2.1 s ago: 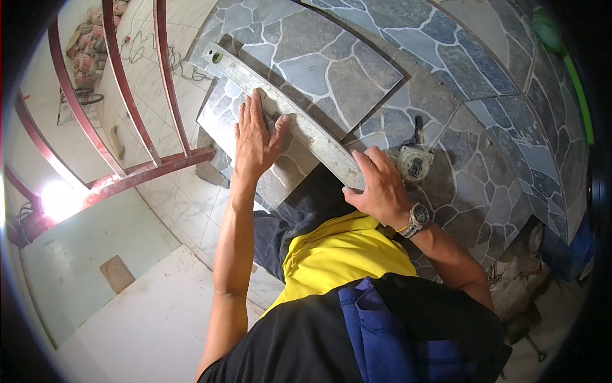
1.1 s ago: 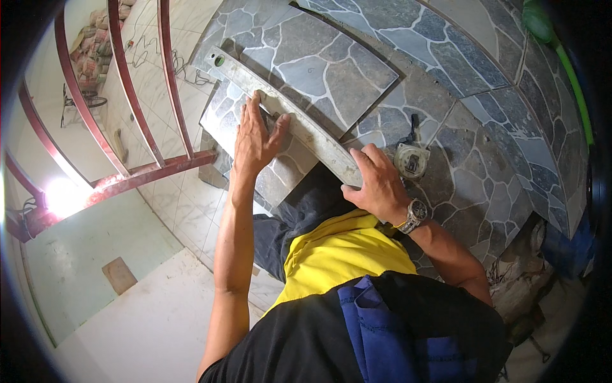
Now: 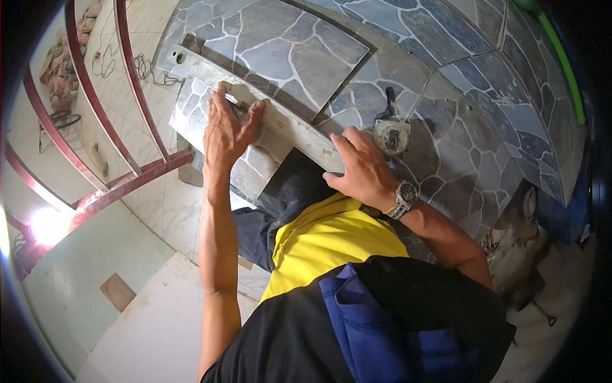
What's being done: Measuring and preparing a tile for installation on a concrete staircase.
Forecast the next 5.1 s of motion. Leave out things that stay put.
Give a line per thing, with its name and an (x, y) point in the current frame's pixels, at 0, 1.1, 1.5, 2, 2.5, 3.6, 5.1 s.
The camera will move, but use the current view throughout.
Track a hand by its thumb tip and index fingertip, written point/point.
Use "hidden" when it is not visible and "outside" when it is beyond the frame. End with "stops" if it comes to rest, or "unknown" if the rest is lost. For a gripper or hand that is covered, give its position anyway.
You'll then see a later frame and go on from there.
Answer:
metal spirit level: (266, 111) (262, 109) (268, 110) (276, 101) (265, 109) (266, 108) (271, 115)
yellow pencil: hidden hidden hidden (224, 33) (207, 48) hidden hidden
right hand: (330, 172)/(334, 134) (338, 157)/(331, 124) (282, 60)/(264, 49) (220, 39)/(218, 37) (207, 47)/(213, 48) (214, 52)/(217, 52) (332, 102)/(331, 101)

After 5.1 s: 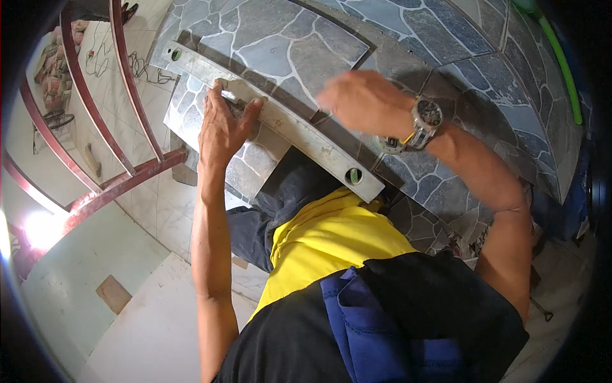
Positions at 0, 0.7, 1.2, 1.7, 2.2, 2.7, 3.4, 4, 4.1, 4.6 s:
metal spirit level: (268, 113) (265, 110) (264, 99) (276, 100) (269, 94) outside outside stops
tape measure with green blade: (390, 144) (390, 144) (390, 144) (390, 144) (390, 144) (390, 144) (400, 124) (276, 222) (241, 236) (232, 227)
yellow pencil: hidden hidden hidden hidden (316, 100) outside outside (307, 161) (337, 97) (383, 31)
left hand: (260, 100)/(217, 83) (258, 102)/(218, 83) (264, 102)/(222, 81) (263, 96)/(220, 76) (259, 97)/(217, 79) (220, 197)/(213, 189) (394, 149)/(414, 114) (289, 222)/(281, 191) (254, 230)/(255, 215) (243, 217)/(244, 219)
right hand: (331, 99)/(330, 98) (253, 75)/(251, 74) (208, 43)/(210, 45) (330, 108)/(325, 107) (310, 144)/(310, 102) (467, 30)/outside (483, 31)/outside (320, 171)/(320, 166) (342, 116)/(339, 107) (371, 43)/(372, 37)

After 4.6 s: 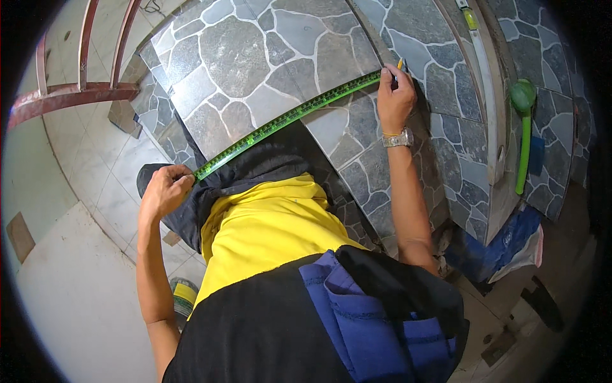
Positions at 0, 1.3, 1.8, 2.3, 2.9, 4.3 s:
tape measure with green blade: (182, 182) (190, 179) (151, 125) (137, 78) (136, 73) (135, 139)
yellow pencil: (400, 65) (399, 64) (389, 58) (385, 63) (386, 64) (394, 54)
left hand: (188, 176)/(186, 179) (197, 171)/(196, 176) (155, 115)/(155, 120) (143, 70)/(142, 72) (143, 64)/(141, 68) (135, 132)/(138, 135)
right hand: (384, 68)/(387, 64) (382, 69)/(384, 65) (370, 73)/(377, 60) (367, 73)/(373, 61) (368, 74)/(374, 62) (377, 62)/(376, 51)

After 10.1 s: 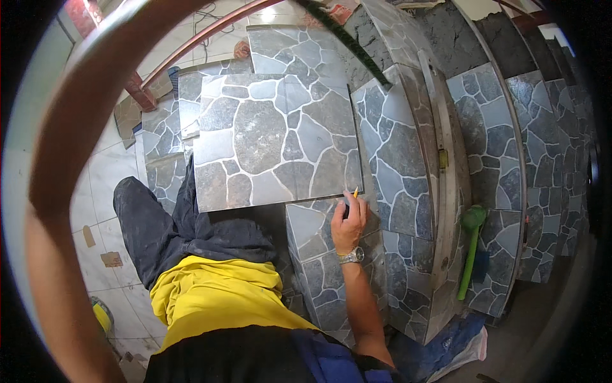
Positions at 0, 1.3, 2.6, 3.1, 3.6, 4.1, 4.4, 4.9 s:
tape measure with green blade: (342, 36) (460, 38) (441, 36) (439, 36) (434, 36) (437, 37) (436, 38) outside
yellow pencil: (356, 193) (442, 25) (422, 30) (421, 30) (417, 30) (419, 31) (419, 31) outside
left hand: outside (192, 147)/(202, 134) (192, 169)/(202, 162) (191, 173)/(200, 168) stops
right hand: (342, 203)/(346, 191) (464, 41)/(450, 25) (444, 40)/(427, 29) (440, 44)/(426, 33) (437, 43)/(424, 35) (440, 45)/(425, 34) (439, 45)/(425, 34) outside

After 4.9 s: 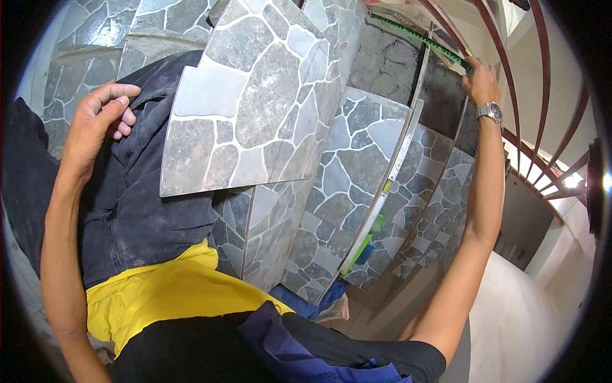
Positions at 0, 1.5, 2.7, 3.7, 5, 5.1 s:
tape measure with green blade: (471, 69) (457, 49) (455, 49) (456, 50) (454, 50) (457, 56)
yellow pencil: (470, 56) (454, 38) (452, 37) (452, 37) (451, 38) (455, 44)
right hand: (468, 74)/(467, 56) (456, 56)/(452, 38) (453, 56)/(450, 36) (454, 55)/(450, 37) (454, 56)/(451, 39) (455, 63)/(454, 45)

